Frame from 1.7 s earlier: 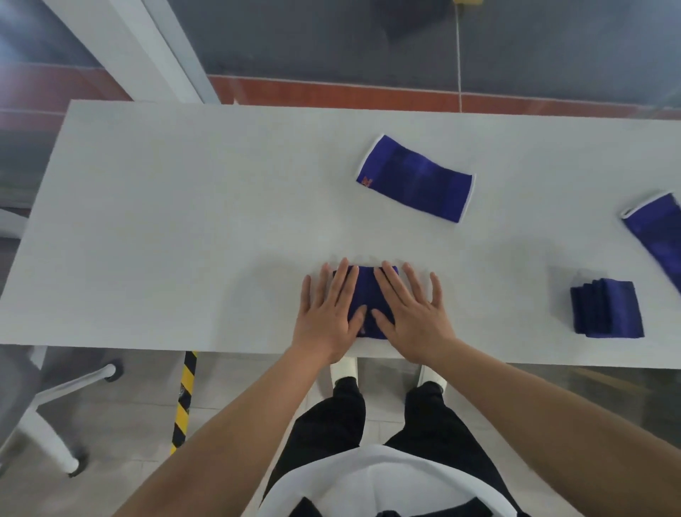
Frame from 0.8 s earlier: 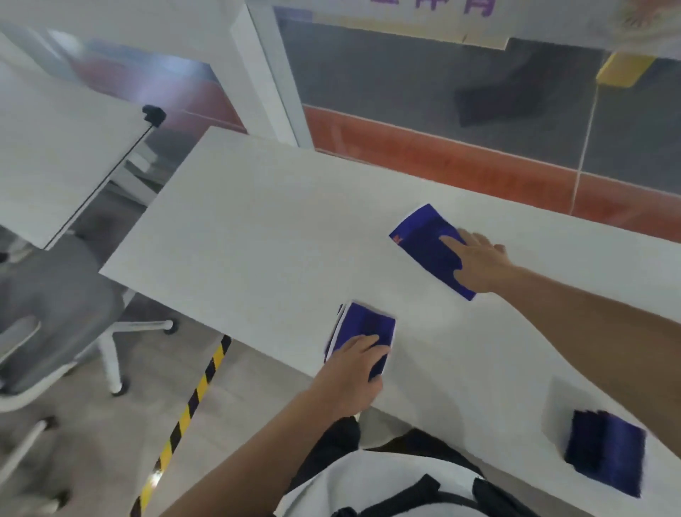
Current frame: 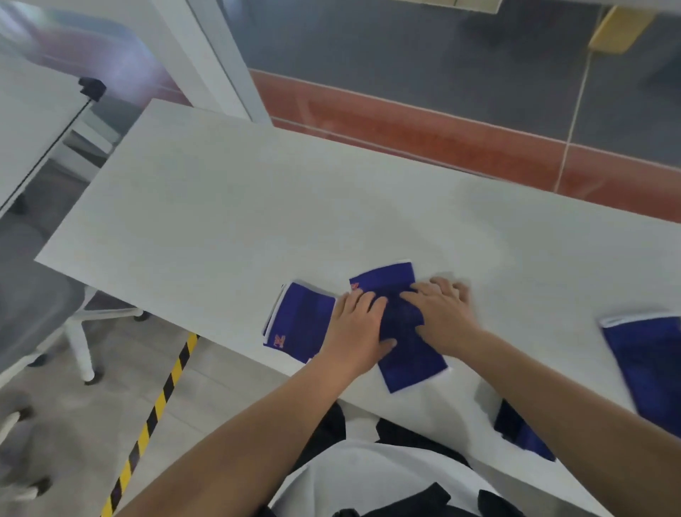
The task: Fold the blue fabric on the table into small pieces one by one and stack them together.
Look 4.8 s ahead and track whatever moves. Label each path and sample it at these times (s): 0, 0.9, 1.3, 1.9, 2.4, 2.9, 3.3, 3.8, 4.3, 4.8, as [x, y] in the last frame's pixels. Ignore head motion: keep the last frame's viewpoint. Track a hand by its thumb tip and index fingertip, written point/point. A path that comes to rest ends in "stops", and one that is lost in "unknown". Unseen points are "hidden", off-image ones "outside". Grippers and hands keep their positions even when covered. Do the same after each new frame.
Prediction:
blue fabric sleeve with white trim: [398, 326] [417, 348] [417, 349] [408, 359] [406, 365] [385, 365] [323, 346] [293, 321] stops
left hand: [392, 338]/[381, 295] [389, 339]/[385, 318] [376, 354]/[389, 323] [361, 359]/[375, 343] [390, 352]/[381, 337] [360, 359]/[365, 348] [308, 330]/[310, 313] [275, 316]/[289, 295] [273, 316]/[288, 297] [293, 324]/[301, 287]
right hand: [421, 323]/[402, 289] [436, 317]/[432, 295] [451, 359]/[451, 338] [445, 366]/[449, 355] [436, 353]/[442, 345] [415, 364]/[403, 346] [351, 335]/[350, 327] [318, 324]/[326, 316] [319, 321]/[327, 316] [296, 332]/[316, 298]

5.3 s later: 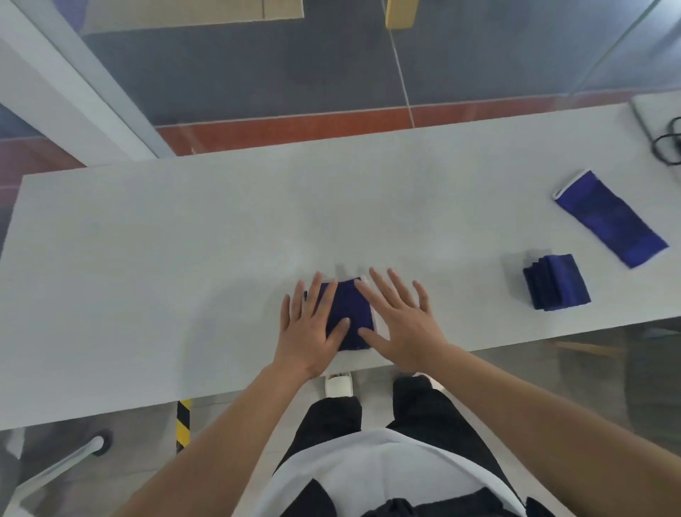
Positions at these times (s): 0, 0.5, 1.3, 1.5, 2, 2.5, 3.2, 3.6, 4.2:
blue fabric sleeve with white trim: [610, 219] [610, 219] [518, 213] [469, 232] [445, 307] [452, 304] [449, 306] [458, 300] [442, 328]
left hand: [345, 316]/[330, 277] [490, 275]/[480, 228] [455, 281]/[445, 247] [446, 290]/[435, 258] [445, 323]/[422, 285] [438, 314]/[434, 303] [451, 323]/[425, 286] [454, 306]/[445, 302] [430, 338]/[367, 295]
right hand: [361, 325]/[359, 279] [618, 263]/[636, 246] [539, 222]/[518, 199] [491, 240]/[469, 219] [469, 304]/[446, 272] [476, 290]/[468, 290] [478, 304]/[475, 285] [474, 276]/[468, 270] [437, 308]/[420, 314]

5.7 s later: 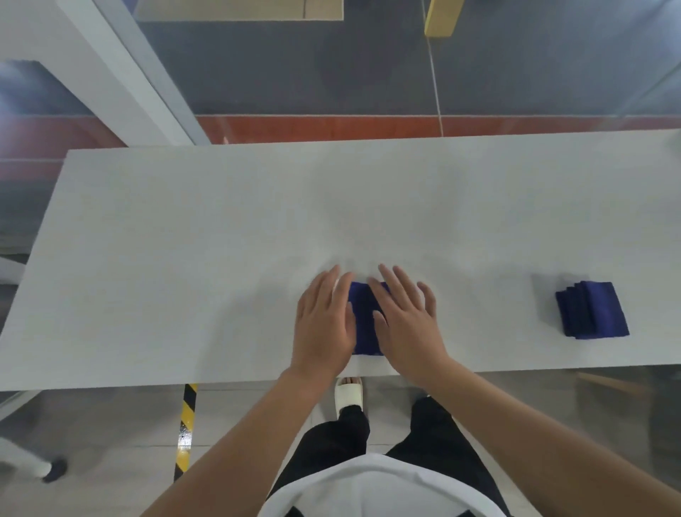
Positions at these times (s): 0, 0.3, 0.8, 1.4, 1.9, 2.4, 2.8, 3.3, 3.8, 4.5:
blue fabric sleeve with white trim: [365, 318] [365, 318] [365, 318] [483, 316] [562, 312] [562, 312] [562, 312] [562, 312] hidden hidden
stack of folded white-trimmed blue fabric: [358, 315] [358, 315] [358, 315] [443, 313] [476, 315] [476, 315] [476, 315] [476, 315] [476, 315] [468, 314]
small stack of folded dark blue fabric: [593, 310] [593, 310] [593, 310] [593, 310] [593, 310] [593, 311] [601, 315] [598, 303] [530, 317] [516, 312]
left hand: [347, 303]/[345, 274] [352, 312]/[343, 276] [346, 308]/[324, 271] [446, 316]/[441, 286] [495, 297]/[483, 265] [600, 300]/[566, 287] [613, 309]/[580, 297] [610, 301]/[570, 262] [520, 298]/[475, 283] [537, 308]/[482, 285]
right hand: [381, 313]/[375, 283] [373, 322]/[376, 286] [385, 319]/[395, 276] [496, 317]/[489, 307] [579, 304]/[568, 282] [609, 307]/[600, 299] [620, 318]/[611, 311] [621, 302]/[593, 290] [539, 317]/[538, 307] [530, 313]/[528, 303]

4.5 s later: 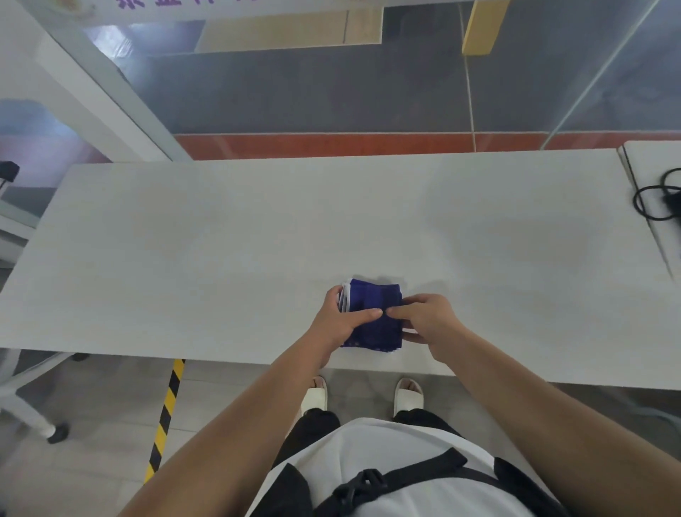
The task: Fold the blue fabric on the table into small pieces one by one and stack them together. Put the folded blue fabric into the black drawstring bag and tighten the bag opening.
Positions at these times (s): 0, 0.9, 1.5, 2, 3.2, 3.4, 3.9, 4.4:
stack of folded white-trimmed blue fabric: [356, 317] [380, 328] [416, 367] [564, 394] outside outside [591, 420] [511, 442]
small stack of folded dark blue fabric: [377, 314] [401, 333] [429, 384] [596, 421] outside outside [629, 447] [538, 471]
black drawstring bag: [669, 203] [669, 203] [669, 203] [669, 203] outside outside [526, 252] [377, 276]
left hand: [382, 310]/[353, 288] [397, 335]/[376, 294] [432, 386]/[427, 342] [597, 400]/[574, 345] outside outside [474, 296]/[481, 290] [430, 348]/[418, 318]
right hand: [387, 316]/[394, 308] [399, 337]/[417, 340] [428, 388]/[436, 388] [613, 440]/[624, 428] outside outside [664, 465]/[655, 452] [561, 491]/[559, 477]

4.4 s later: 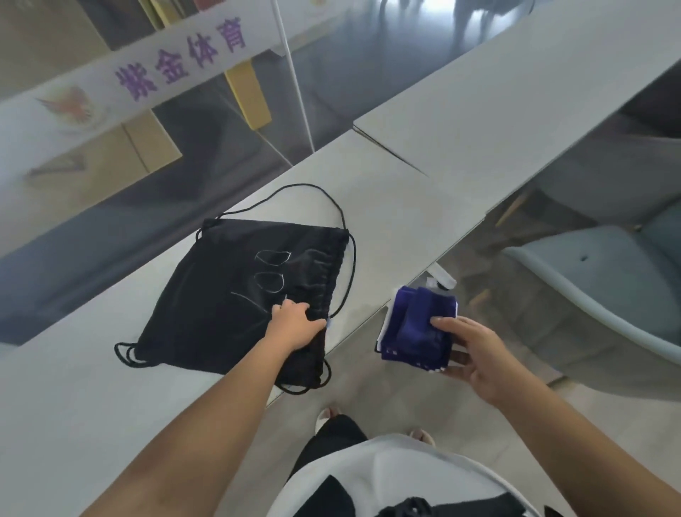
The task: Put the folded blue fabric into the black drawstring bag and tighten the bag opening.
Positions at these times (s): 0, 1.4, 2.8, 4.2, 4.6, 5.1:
stack of folded white-trimmed blue fabric: [409, 329] [310, 297] hidden hidden hidden hidden
small stack of folded dark blue fabric: [421, 327] [325, 296] hidden hidden hidden hidden
black drawstring bag: [247, 298] [216, 269] [229, 287] [210, 149] [181, 69] [274, 213]
left hand: [324, 318]/[306, 307] [252, 273]/[250, 239] [259, 307]/[258, 284] [18, 180]/[28, 173] outside [151, 251]/[165, 270]
right hand: [430, 323]/[430, 318] [319, 289]/[335, 291] [317, 239]/[323, 231] [225, 26]/[223, 16] outside [314, 137]/[333, 146]

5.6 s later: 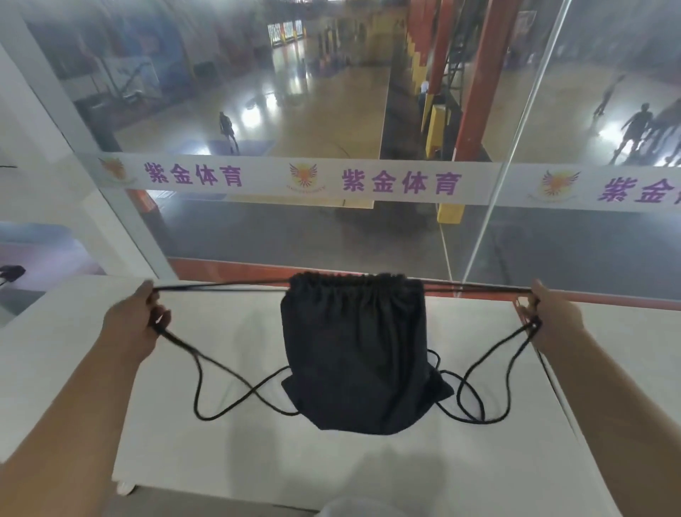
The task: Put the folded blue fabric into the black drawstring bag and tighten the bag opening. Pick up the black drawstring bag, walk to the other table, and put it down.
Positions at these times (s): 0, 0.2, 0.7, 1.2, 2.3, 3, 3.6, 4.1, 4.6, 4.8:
black drawstring bag: [360, 352] [358, 370] [350, 373] [351, 378] [354, 393] [339, 383] outside hidden hidden hidden
left hand: [155, 279]/[152, 289] [190, 334]/[194, 355] [286, 321]/[284, 314] [277, 328]/[276, 334] [312, 369]/[298, 306] [298, 347]/[307, 343] [369, 410]/[377, 395] unknown
right hand: [529, 277]/[532, 290] [490, 332]/[488, 352] [405, 315]/[410, 308] [405, 305]/[403, 315] [412, 358]/[419, 311] [406, 352]/[397, 346] outside unknown

